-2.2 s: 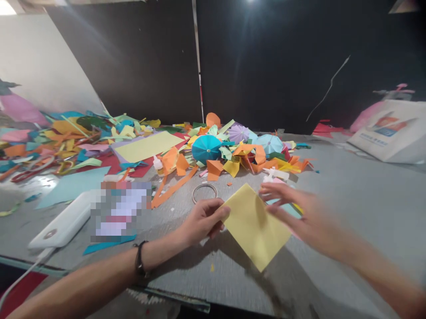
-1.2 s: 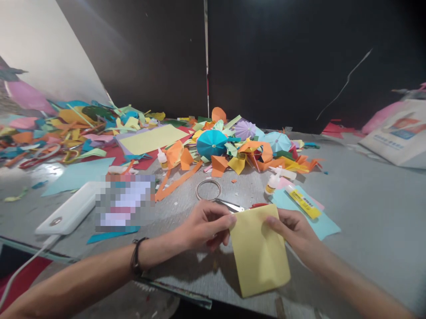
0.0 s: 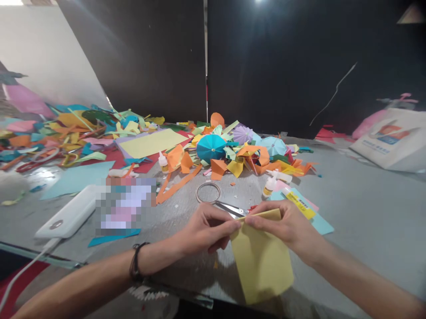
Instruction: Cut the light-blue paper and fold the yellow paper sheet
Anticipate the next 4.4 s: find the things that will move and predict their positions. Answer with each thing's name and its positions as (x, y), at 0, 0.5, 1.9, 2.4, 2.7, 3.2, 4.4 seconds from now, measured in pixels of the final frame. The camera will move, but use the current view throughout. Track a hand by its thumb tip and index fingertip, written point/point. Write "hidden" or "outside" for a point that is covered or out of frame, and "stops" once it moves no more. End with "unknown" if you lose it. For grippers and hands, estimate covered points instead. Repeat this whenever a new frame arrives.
yellow paper sheet: (262, 257) (264, 261) (254, 279) (257, 237) (258, 224) (259, 220) (249, 228)
left hand: (243, 223)/(226, 244) (240, 222)/(223, 243) (237, 223)/(223, 239) (230, 201)/(222, 216) (229, 196)/(223, 209) (233, 205)/(227, 217) (236, 206)/(238, 217)
right hand: (243, 219)/(248, 224) (259, 210)/(253, 222) (244, 245)/(260, 265) (306, 223)/(301, 238) (275, 208)/(271, 201) (267, 207)/(268, 208) (277, 241)/(247, 230)

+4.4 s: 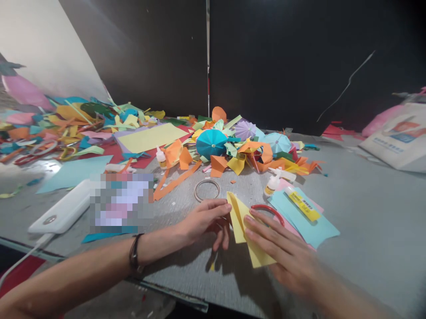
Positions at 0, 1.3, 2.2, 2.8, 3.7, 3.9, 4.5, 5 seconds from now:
yellow paper sheet: (248, 230) (262, 282) (266, 290) (268, 290) (266, 291) (266, 290) (263, 301) (261, 310)
left hand: (235, 207)/(236, 218) (248, 251)/(231, 258) (253, 256)/(232, 262) (253, 264)/(236, 271) (250, 267)/(234, 271) (249, 265)/(235, 269) (250, 259)/(229, 268) (247, 257)/(229, 264)
right hand: (278, 246)/(246, 234) (245, 248)/(251, 257) (248, 234)/(253, 252) (247, 240)/(251, 253) (253, 239)/(248, 253) (253, 239)/(250, 254) (243, 249)/(256, 270) (228, 265)/(262, 276)

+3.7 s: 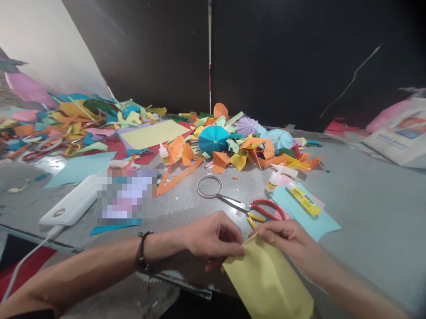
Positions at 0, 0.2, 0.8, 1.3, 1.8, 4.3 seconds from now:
yellow paper sheet: (268, 279) (268, 279) (265, 288) (263, 296) (260, 300) (255, 216)
left hand: (252, 257)/(236, 261) (251, 256)/(237, 259) (252, 250)/(232, 258) (250, 247)/(232, 254) (248, 247)/(226, 250) (238, 196)/(231, 208)
right hand: (255, 230)/(250, 245) (256, 231)/(252, 246) (246, 240)/(258, 261) (231, 255)/(264, 265) (249, 266)/(279, 287) unknown

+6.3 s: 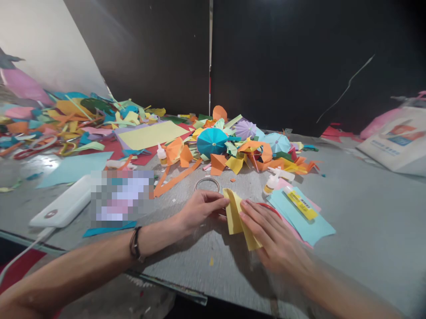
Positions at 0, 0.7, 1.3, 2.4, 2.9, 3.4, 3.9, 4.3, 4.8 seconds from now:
yellow paper sheet: (242, 220) (255, 223) (255, 239) (258, 230) (248, 225) (254, 222) (247, 271) (255, 247) (261, 261)
left hand: (235, 200)/(235, 208) (235, 204)/(231, 211) (240, 214)/(236, 225) (241, 218)/(234, 207) (235, 202)/(232, 214) (236, 205)/(230, 215) (243, 232)/(240, 232) (242, 220)/(235, 225) (241, 219)/(238, 231)
right hand: (262, 231)/(241, 212) (262, 208)/(264, 205) (256, 218)/(250, 223) (278, 202)/(258, 205) (262, 220)/(251, 203) (262, 204)/(255, 201) (247, 230)/(248, 233) (261, 213)/(261, 216) (259, 217)/(257, 224)

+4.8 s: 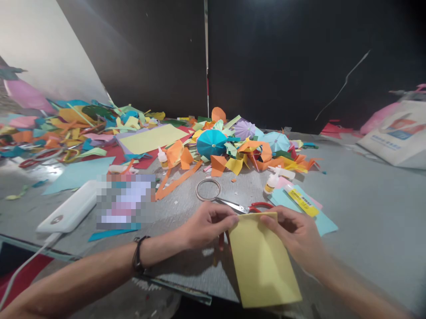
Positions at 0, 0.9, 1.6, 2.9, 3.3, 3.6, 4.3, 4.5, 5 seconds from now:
yellow paper sheet: (263, 260) (268, 264) (256, 257) (249, 243) (246, 240) (245, 243) (247, 240) (247, 240) (247, 236)
left hand: (242, 219)/(240, 231) (243, 217)/(238, 231) (240, 212)/(236, 220) (242, 219)/(239, 223) (242, 220)/(240, 217) (244, 218)/(240, 221) (238, 207)/(238, 218) (237, 206)/(237, 216) (236, 203)/(237, 214)
right hand: (260, 216)/(258, 223) (262, 215)/(261, 223) (270, 252)/(247, 237) (257, 250)/(240, 240) (256, 251)/(239, 241) (258, 253)/(239, 242) (259, 247)/(238, 236) (257, 247)/(237, 234) (262, 252)/(241, 241)

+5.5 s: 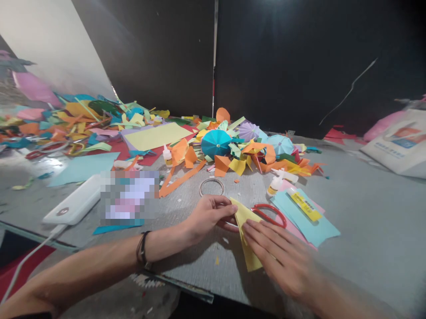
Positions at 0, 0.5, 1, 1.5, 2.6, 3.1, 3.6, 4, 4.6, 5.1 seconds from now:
left hand: (243, 208)/(238, 215) (243, 206)/(238, 215) (242, 203)/(239, 211) (240, 200)/(237, 211) (238, 199)/(229, 202) (238, 197)/(228, 202) (238, 196)/(228, 201) (245, 214)/(237, 215) stops

